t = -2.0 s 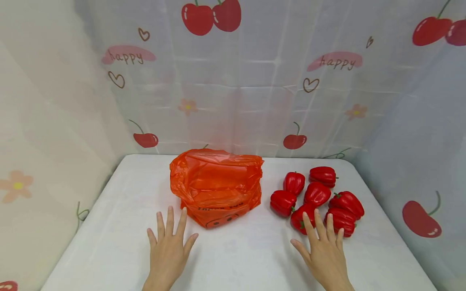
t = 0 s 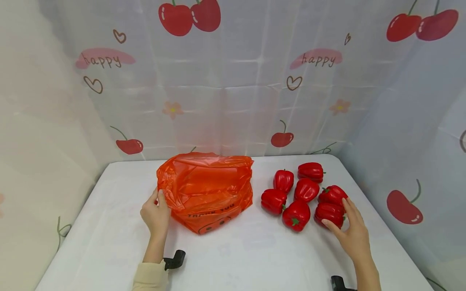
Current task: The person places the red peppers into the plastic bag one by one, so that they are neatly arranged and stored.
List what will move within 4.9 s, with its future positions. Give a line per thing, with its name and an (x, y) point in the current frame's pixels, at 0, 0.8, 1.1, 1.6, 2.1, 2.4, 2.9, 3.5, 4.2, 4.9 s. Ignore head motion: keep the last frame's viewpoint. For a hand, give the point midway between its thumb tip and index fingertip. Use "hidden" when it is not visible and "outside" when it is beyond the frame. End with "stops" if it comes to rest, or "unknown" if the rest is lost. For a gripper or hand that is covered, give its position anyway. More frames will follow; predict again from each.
red bell pepper: (329, 214) (330, 215) (330, 214) (333, 215) (324, 195) (294, 179) (248, 168) (210, 175) (192, 193) (191, 197)
right hand: (335, 209) (339, 214) (339, 214) (344, 214) (331, 195) (303, 179) (256, 167) (217, 174) (197, 191) (196, 192)

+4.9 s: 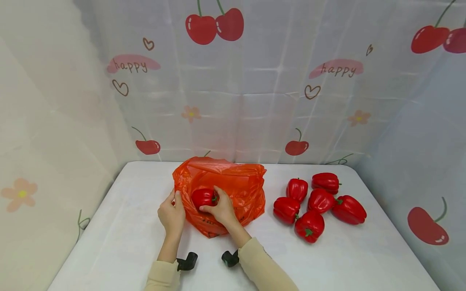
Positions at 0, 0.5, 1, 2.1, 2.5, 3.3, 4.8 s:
red bell pepper: (309, 226) (309, 226) (309, 226) (309, 226) (309, 226) (310, 226) (307, 207)
right hand: (209, 195) (217, 185) (259, 183) (323, 216) (319, 219) (318, 219) (314, 202)

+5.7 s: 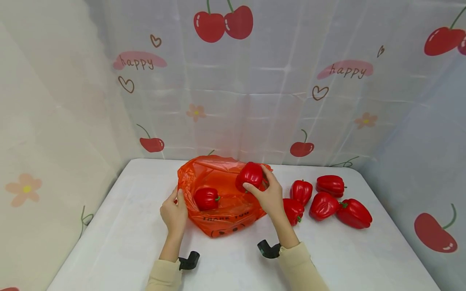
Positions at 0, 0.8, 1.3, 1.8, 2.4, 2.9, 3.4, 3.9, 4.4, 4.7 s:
red bell pepper: (250, 178) (233, 196) (231, 201) stops
right hand: (256, 174) (236, 190) (234, 196) (234, 195) (243, 189) (282, 182) (303, 194) (301, 201) (296, 207) (296, 207)

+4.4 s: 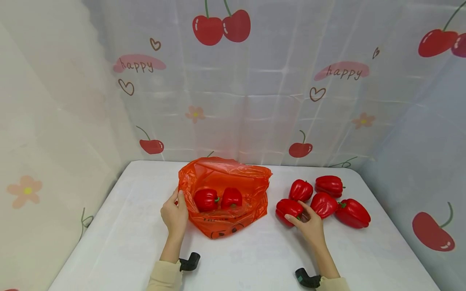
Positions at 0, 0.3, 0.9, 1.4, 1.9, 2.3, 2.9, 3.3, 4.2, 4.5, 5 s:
red bell pepper: (289, 212) (289, 212) (290, 211) (287, 200) (251, 193) (241, 199) (238, 191) (236, 196) (230, 199) stops
right hand: (296, 207) (295, 207) (296, 208) (292, 198) (256, 191) (245, 197) (243, 189) (240, 193) (234, 198) (235, 197) (247, 194)

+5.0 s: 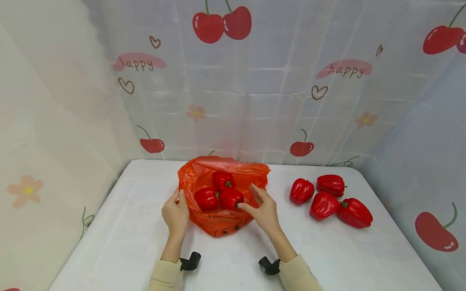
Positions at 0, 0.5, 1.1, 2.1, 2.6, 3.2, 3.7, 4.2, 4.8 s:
red bell pepper: (355, 213) (355, 213) (355, 213) (353, 212) (353, 212) (347, 192) (292, 171) (248, 176) (250, 182)
right hand: (248, 194) (297, 189) (369, 201) (365, 215) (367, 214) (358, 194) (304, 173) (257, 178) (256, 182)

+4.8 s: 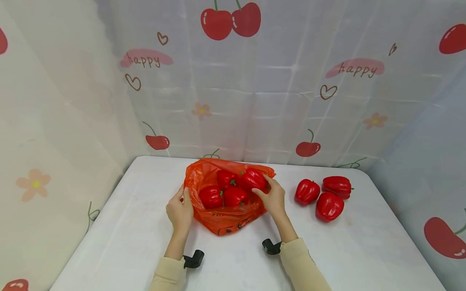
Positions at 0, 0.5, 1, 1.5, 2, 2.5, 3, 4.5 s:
right hand: (260, 181) (257, 187) (258, 187) (263, 186) (285, 182) (325, 187) (339, 200) (335, 205)

